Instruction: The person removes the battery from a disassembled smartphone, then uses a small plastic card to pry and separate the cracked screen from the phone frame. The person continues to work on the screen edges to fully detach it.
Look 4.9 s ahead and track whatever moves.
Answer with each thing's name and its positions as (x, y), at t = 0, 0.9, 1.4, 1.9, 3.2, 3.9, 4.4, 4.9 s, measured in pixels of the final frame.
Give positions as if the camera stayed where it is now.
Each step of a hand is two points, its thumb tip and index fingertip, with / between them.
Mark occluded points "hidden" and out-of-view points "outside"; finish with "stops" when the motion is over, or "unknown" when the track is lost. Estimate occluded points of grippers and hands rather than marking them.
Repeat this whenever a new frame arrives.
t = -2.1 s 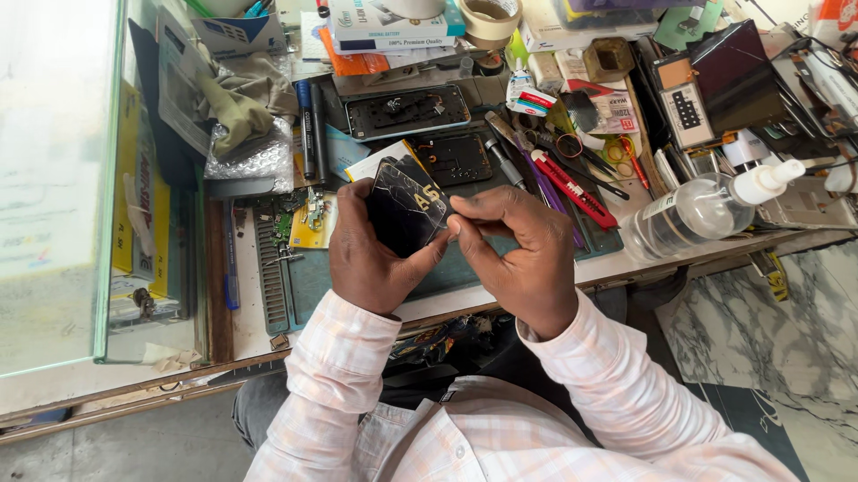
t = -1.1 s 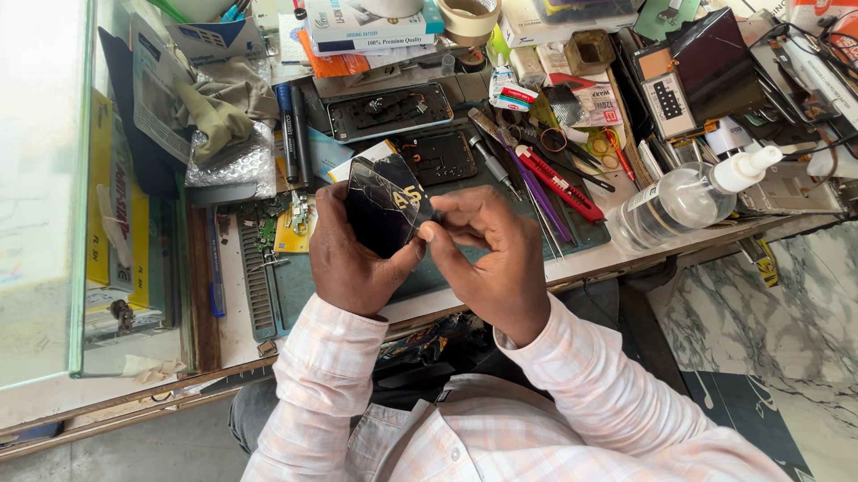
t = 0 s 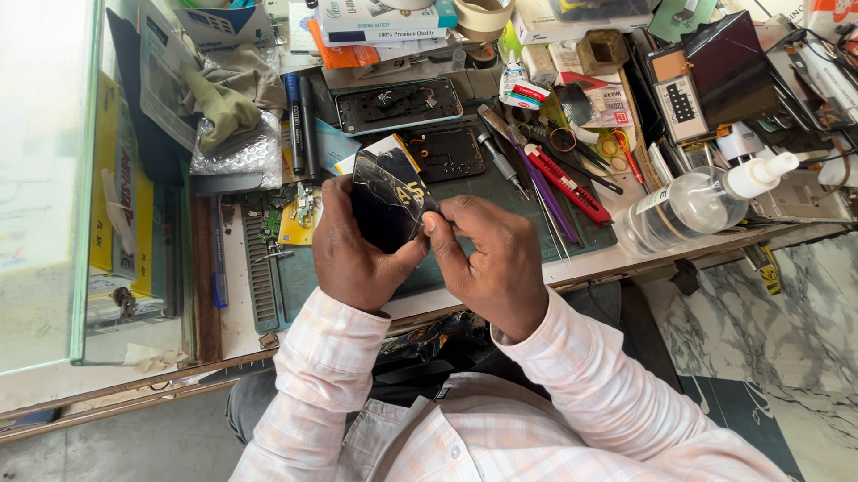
cracked black phone screen: (387, 201) (389, 202) (387, 202) (389, 204) (394, 197) hidden hidden (406, 154)
right hand: (430, 216)/(436, 215) (419, 230)/(431, 236) (417, 234)/(431, 241) (415, 240)/(433, 241) (383, 308)/(381, 297) (203, 268)/(194, 252) outside outside

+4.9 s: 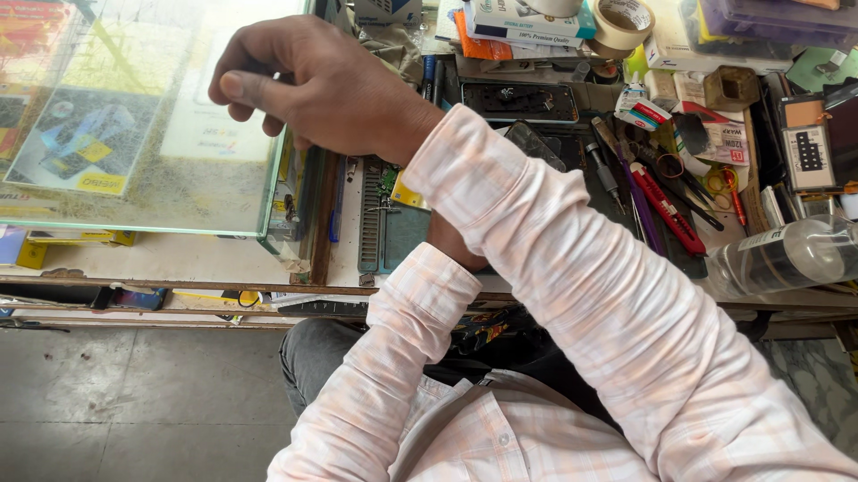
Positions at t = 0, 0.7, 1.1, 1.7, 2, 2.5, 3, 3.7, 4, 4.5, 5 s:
cracked black phone screen: (531, 146) (538, 148) (538, 149) (531, 154) (530, 147) (533, 153) (516, 175) (510, 173) (510, 172) (520, 175) (546, 175)
small black plastic card with gold letters: hidden hidden hidden (543, 176) (542, 176) (540, 177) (537, 178) (532, 175) (531, 175) (540, 175) (578, 163)
left hand: (517, 194)/(495, 153) (517, 193)/(496, 155) (516, 193)/(497, 155) (515, 191)/(498, 155) (516, 191)/(500, 155) (522, 200)/(508, 156) (536, 213)/(495, 147) (538, 209)/(496, 146) (537, 209)/(495, 149) (543, 222)/(504, 138) (432, 83)/outside
right hand: (225, 84)/(223, 92) (275, 54)/(250, 75) (280, 58)/(242, 68) (235, 61)/(230, 41) (217, 64)/(243, 51) (293, 103)/(285, 57) (630, 129)/(631, 127) (537, 210)/(548, 200) (537, 206)/(548, 199) (545, 195)/(555, 176) (579, 183)/(588, 169)

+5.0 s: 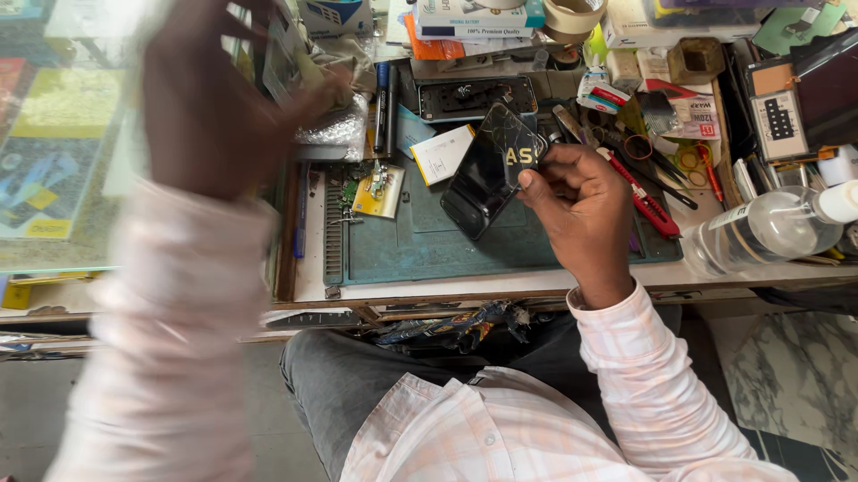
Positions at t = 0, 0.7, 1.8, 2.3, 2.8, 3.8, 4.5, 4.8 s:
cracked black phone screen: (491, 171) (500, 170) (435, 65) outside outside outside outside outside
small black plastic card with gold letters: (521, 155) (527, 155) (454, 38) hidden hidden hidden hidden outside
left hand: (341, 98)/(284, 8) (73, 35)/(56, 9) (110, 2)/(92, 3) outside outside outside outside outside
right hand: (524, 176)/(534, 160) (533, 175)/(545, 154) (473, 64)/(487, 30) outside outside unknown

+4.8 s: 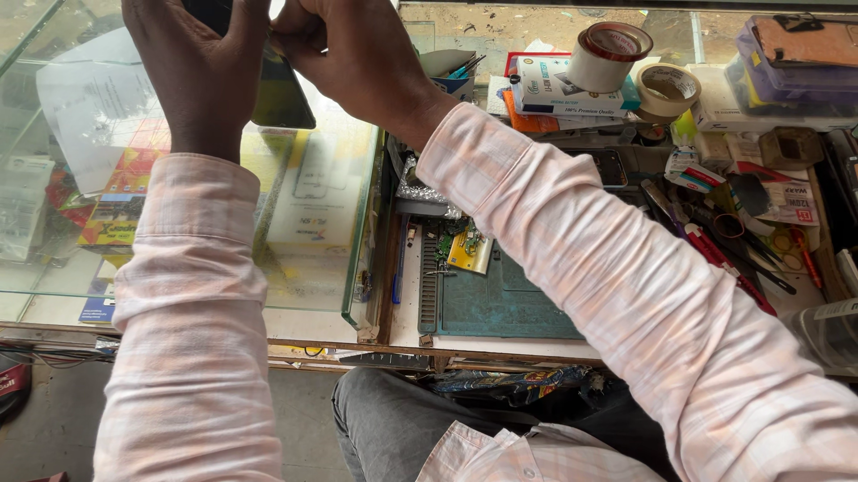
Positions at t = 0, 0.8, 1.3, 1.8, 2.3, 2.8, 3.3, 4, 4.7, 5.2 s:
cracked black phone screen: (276, 74) (268, 61) (266, 63) (257, 53) (259, 60) (266, 53) stops
small black plastic card with gold letters: (273, 56) (266, 47) (268, 54) (263, 56) (258, 44) (270, 45) hidden hidden (261, 36) (262, 36)
left hand: (258, 8)/outside outside outside outside outside (246, 5)/outside (244, 2)/outside outside outside (231, 3)/outside
right hand: (274, 41)/(293, 41) (271, 49)/(286, 48) (277, 60)/(288, 60) (276, 65)/(288, 62) (268, 33)/(282, 32) (279, 43)/(289, 44) (260, 21)/(287, 16) (251, 16)/(270, 9) (258, 18)/(268, 16) (259, 20)/(262, 12)

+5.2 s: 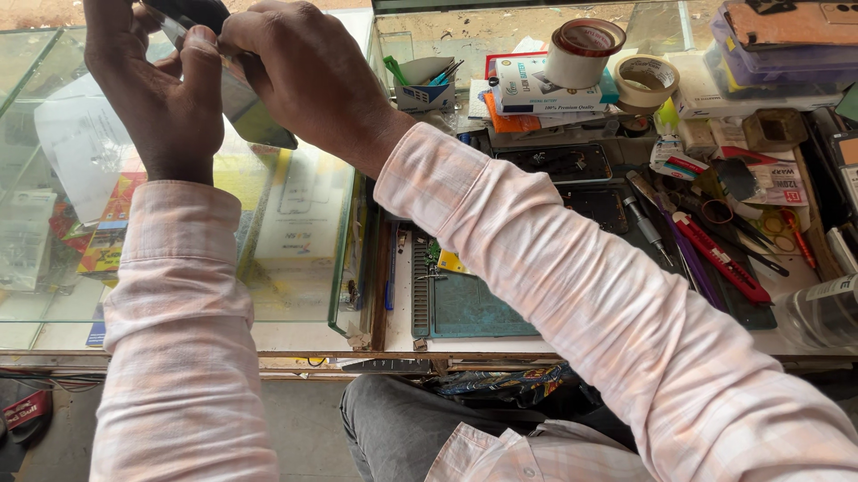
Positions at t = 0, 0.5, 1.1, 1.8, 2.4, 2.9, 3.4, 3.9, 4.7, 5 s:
cracked black phone screen: (233, 83) (235, 79) (238, 81) (246, 81) (250, 80) stops
small black plastic card with gold letters: (232, 67) (233, 68) (242, 79) hidden hidden (262, 94) (271, 95) (270, 101) stops
left hand: (200, 38)/outside (198, 40)/outside (202, 39)/outside (228, 48)/(176, 4) (242, 49)/(177, 14) (241, 46)/(179, 12) (242, 50)/outside (247, 47)/(175, 6) (239, 56)/(163, 3) (234, 59)/outside
right hand: (227, 52)/(230, 44) (234, 61)/(237, 52) (250, 77)/(242, 64) (256, 90)/(258, 77) (266, 98)/(260, 85) (276, 103)/(267, 86) (281, 111)/(265, 83) (282, 115)/(265, 81) (289, 128)/(292, 99) (289, 124)/(296, 117)

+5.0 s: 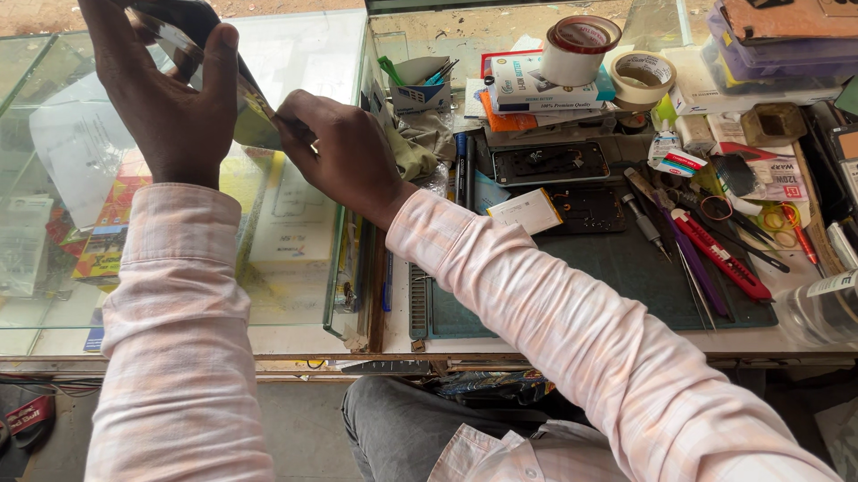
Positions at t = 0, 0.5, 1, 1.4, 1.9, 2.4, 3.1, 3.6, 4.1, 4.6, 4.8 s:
small black plastic card with gold letters: (261, 106) (253, 99) (254, 100) (253, 94) (247, 91) (245, 92) (247, 88) (249, 90) (249, 93) stops
left hand: (222, 64)/outside (221, 62)/outside (224, 59)/outside (228, 55)/outside (227, 51)/outside (229, 51)/(165, 15) (232, 56)/(163, 11) (232, 53)/(166, 16) (222, 60)/(170, 16) (225, 63)/(169, 17) (228, 62)/(162, 7)
right hand: (278, 126)/(284, 119) (264, 112)/(280, 102) (267, 103)/(275, 100) (261, 102)/(271, 88) (255, 86)/(264, 81) (251, 86)/(258, 79) (252, 82)/(258, 74) (255, 86)/(257, 78) (253, 87)/(255, 77) (267, 99)/(269, 90) (267, 98)/(266, 90)

